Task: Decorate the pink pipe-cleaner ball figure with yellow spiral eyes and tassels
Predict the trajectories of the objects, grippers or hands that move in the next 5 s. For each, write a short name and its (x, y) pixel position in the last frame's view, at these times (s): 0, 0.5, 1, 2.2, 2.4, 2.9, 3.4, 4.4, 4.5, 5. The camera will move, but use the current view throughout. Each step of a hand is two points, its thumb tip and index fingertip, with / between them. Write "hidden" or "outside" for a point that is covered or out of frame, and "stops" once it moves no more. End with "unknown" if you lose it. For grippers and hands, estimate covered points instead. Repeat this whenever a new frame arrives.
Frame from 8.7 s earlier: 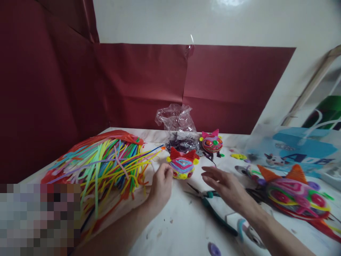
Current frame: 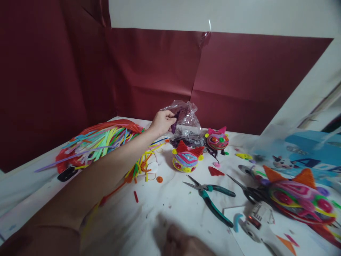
dark purple tassel: hidden hidden hidden (207, 173) (217, 173) (208, 202) (202, 187) (207, 210) (211, 212) (200, 206)
dark purple tassel: hidden hidden hidden (184, 178) (172, 179) (166, 205) stops
left hand: (175, 120)/(176, 121) (176, 122)/(176, 122) (185, 135)/(182, 137) (195, 164)/(192, 170) (184, 175)/(184, 180) (200, 175)/(201, 174) (187, 160)/(184, 166) (197, 185)/(198, 190) (199, 182)/(198, 189) (202, 181)/(199, 185)
right hand: (176, 235)/(167, 236) (195, 183)/(195, 179) (206, 159)/(208, 163) (214, 164)/(214, 170) (225, 160)/(223, 161) (201, 180)/(197, 184) (201, 191)/(200, 205) (201, 195)/(205, 210) (201, 197)/(205, 213) (201, 211)/(201, 219)

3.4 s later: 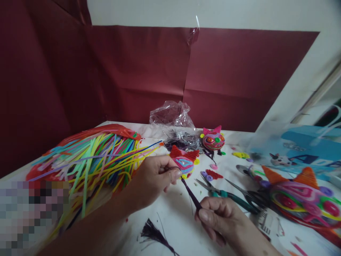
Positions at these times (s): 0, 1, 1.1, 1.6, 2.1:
dark purple tassel: (198, 206) (205, 236) (210, 240) (197, 230) (196, 227)
left hand: (179, 172)/(175, 180) (192, 203)/(193, 211) (194, 201)/(193, 210) (197, 198)/(194, 203) (198, 204)/(195, 206)
right hand: (196, 211)/(197, 227) (197, 217)/(203, 232) (197, 219)/(203, 235) (197, 239)/(199, 244) (205, 149)/(204, 141)

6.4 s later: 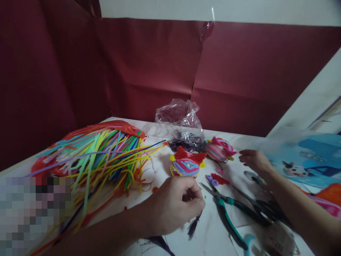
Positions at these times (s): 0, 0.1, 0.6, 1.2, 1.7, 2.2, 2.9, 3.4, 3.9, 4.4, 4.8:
dark purple tassel: (194, 225) (195, 225) (199, 247) outside outside outside (198, 249) (200, 251) outside outside (190, 238)
left hand: (202, 205)/(200, 207) (200, 204)/(200, 205) (206, 217)/(207, 215) (198, 198)/(193, 203) (199, 208)/(196, 210) (200, 216)/(202, 220) (199, 208)/(197, 210) (204, 211)/(203, 203) (203, 205)/(199, 209) (199, 197)/(194, 203) (198, 198)/(193, 203)
right hand: (236, 150)/(237, 151) (245, 150)/(245, 154) (203, 234)/(193, 225) (209, 228)/(197, 224) (200, 235)/(202, 243) (202, 229)/(200, 226) (200, 217)/(197, 216) (207, 209)/(207, 226) (202, 217)/(201, 228) (195, 215)/(197, 222) unknown

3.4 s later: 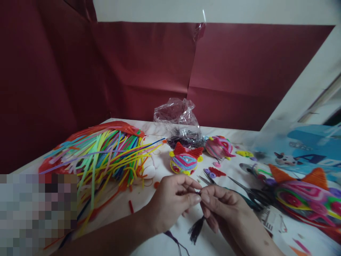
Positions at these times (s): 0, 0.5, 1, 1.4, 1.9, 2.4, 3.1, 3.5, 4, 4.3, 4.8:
pink ball figure with red ears: (184, 161) (184, 161) (184, 161) (184, 161) (184, 161) (175, 159) (171, 162) (173, 165) (172, 166) (172, 165) (169, 163)
dark purple tassel: (197, 228) (203, 233) (189, 231) (189, 217) (183, 211) (175, 190) (173, 194) (168, 194) (155, 186) (157, 185) (159, 189)
left hand: (200, 196)/(200, 190) (199, 190)/(196, 195) (195, 183)/(191, 189) (195, 185)/(191, 189) (192, 182)/(189, 186) (180, 175)/(179, 177) (177, 175)/(175, 179) (168, 177)/(167, 181) (163, 162)/(161, 167) (165, 166)/(164, 163) (168, 170)/(165, 159)
right hand: (202, 192)/(203, 207) (198, 199)/(198, 209) (193, 200)/(195, 207) unknown

